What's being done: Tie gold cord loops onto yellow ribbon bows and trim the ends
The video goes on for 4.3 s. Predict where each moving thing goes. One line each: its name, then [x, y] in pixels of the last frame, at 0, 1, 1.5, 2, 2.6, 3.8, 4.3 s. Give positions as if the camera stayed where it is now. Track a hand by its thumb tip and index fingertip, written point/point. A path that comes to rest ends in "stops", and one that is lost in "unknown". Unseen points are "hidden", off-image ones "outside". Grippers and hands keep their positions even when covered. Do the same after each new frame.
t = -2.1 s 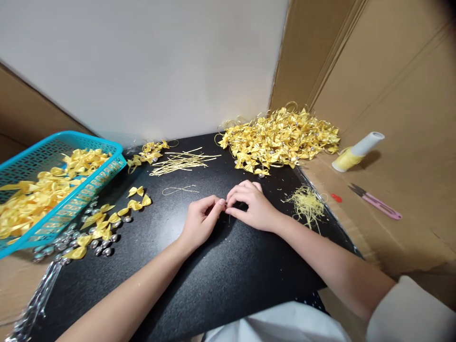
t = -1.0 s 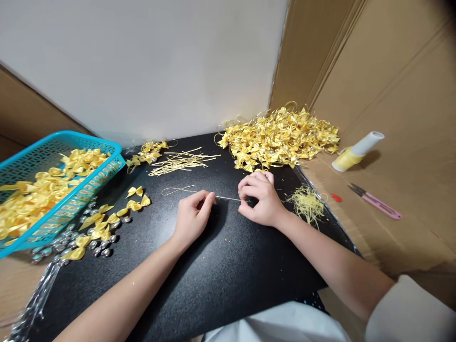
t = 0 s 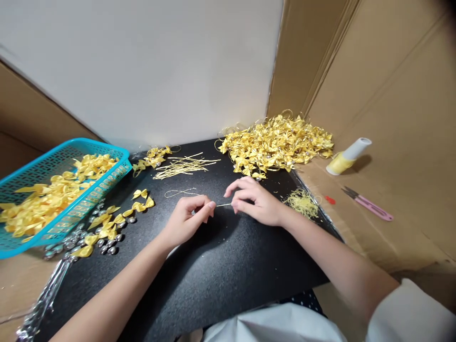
gold cord: [223, 205] [255, 225] [270, 222] [300, 213] [306, 220] [310, 218] [311, 219]
pink thread snips: [369, 204] [369, 204] [369, 204] [369, 204] [368, 198] [325, 222] [321, 222]
left hand: [215, 204]/[210, 221] [246, 227]/[239, 240] [274, 230]/[274, 215] [298, 216]/[292, 232] [302, 218]/[303, 231] [309, 214]/[308, 229] [309, 216]/[309, 230]
right hand: [230, 206]/[236, 217] [268, 223]/[268, 227] [280, 219]/[280, 222] [312, 209]/[311, 216] [364, 197]/[364, 200] [328, 217]/[316, 228] [327, 219]/[315, 230]

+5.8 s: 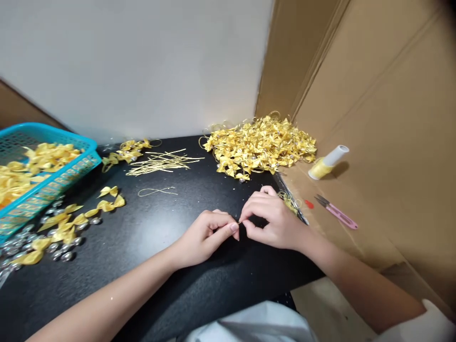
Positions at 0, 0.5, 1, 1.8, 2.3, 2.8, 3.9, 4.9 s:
gold cord: [239, 224] [210, 220] [213, 223] [215, 218] [216, 219] [214, 221] [214, 220] [209, 225]
left hand: [240, 225]/[237, 244] [206, 224]/[206, 244] [212, 223]/[208, 242] [212, 221]/[208, 239] [213, 221]/[207, 240] [213, 220]/[207, 240] [203, 225]/[199, 236] [177, 212]/[168, 190]
right hand: [246, 220]/[248, 228] [222, 209]/[221, 214] [217, 220]/[217, 226] [218, 222]/[215, 218] [224, 210]/[225, 218] [218, 219]/[219, 223] [212, 223]/[206, 211] [203, 211]/[204, 208]

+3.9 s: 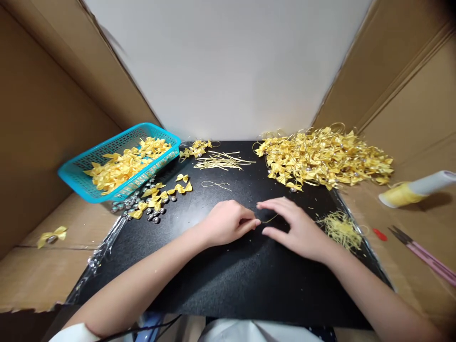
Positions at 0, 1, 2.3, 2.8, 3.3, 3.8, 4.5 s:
gold cord: [268, 220] [265, 224] [264, 223] [269, 213] [269, 215] [264, 211] [264, 210]
yellow ribbon bow: hidden hidden [185, 183] [262, 201] [258, 206] stops
left hand: [258, 222]/[251, 232] [229, 204]/[223, 184] [188, 191]/[187, 193] [263, 200]/[261, 196] [258, 207]/[255, 204] [257, 214]/[257, 201] [258, 215]/[258, 202]
right hand: [267, 223]/[261, 209] [263, 209]/[260, 206] [260, 212]/[261, 216] [268, 205]/[267, 208] [265, 209]/[266, 212] [264, 215]/[264, 221] [265, 215]/[265, 221]

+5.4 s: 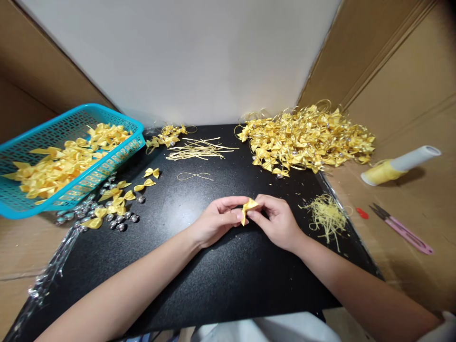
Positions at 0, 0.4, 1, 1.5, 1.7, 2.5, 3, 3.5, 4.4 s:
gold cord: hidden hidden hidden hidden hidden hidden [264, 197] [245, 207] [251, 203]
yellow ribbon bow: [247, 209] [246, 207] [246, 208] [247, 208] [247, 208] [244, 212] [249, 211] [232, 202] [236, 206]
left hand: [245, 217]/[247, 201] [244, 213]/[246, 198] [247, 218]/[246, 193] [248, 218]/[245, 202] [247, 216]/[246, 200] [249, 217]/[251, 200] [251, 216]/[255, 203] [217, 204]/[219, 190] [152, 174]/[159, 170]
right hand: [247, 211]/[250, 219] [247, 210]/[249, 217] [246, 210]/[245, 214] [246, 210]/[244, 214] [246, 210]/[245, 214] [248, 205]/[246, 211] [276, 186]/[276, 192] [251, 202]/[251, 203] [255, 197]/[256, 197]

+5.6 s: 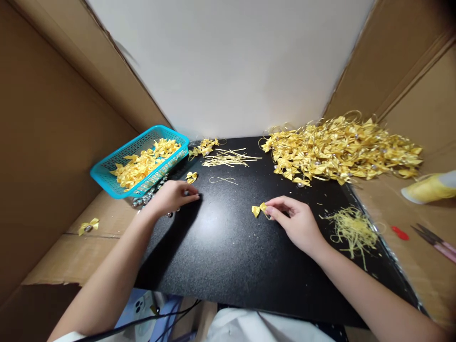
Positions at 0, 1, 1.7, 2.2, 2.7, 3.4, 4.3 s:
gold cord: [268, 214] [259, 220] [263, 209] [268, 211] [264, 212] hidden hidden
yellow ribbon bow: [259, 209] hidden [263, 218] [265, 223] [274, 218] [266, 204] [264, 204]
small silver bell: [199, 196] [257, 218] [262, 214] hidden hidden [269, 210] [265, 210]
left hand: [202, 199]/[200, 199] [257, 223]/[259, 216] [261, 209]/[261, 211] [270, 210]/[271, 212] [262, 219]/[262, 215] [267, 207]/[262, 207] [265, 208]/[259, 208]
right hand: [265, 209]/[264, 209] [258, 220]/[258, 224] [261, 223]/[258, 222] [265, 218]/[262, 213] [268, 211]/[264, 216] [274, 206]/[277, 219] [270, 211]/[275, 224]

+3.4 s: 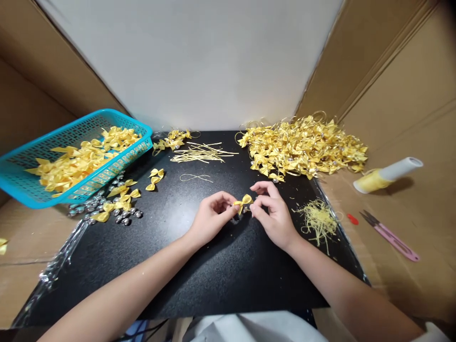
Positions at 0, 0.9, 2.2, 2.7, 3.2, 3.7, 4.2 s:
left hand: [243, 207]/[238, 207] [241, 208]/[236, 208] [241, 217]/[240, 221] [234, 212]/[232, 216] [239, 214]/[240, 222] [236, 210]/[237, 214] [238, 213]/[242, 217]
right hand: [250, 205]/[254, 218] [246, 210]/[252, 224] [246, 212]/[249, 224] [247, 208]/[243, 210] [242, 206]/[242, 209] [243, 201]/[242, 200] [245, 197]/[244, 200]

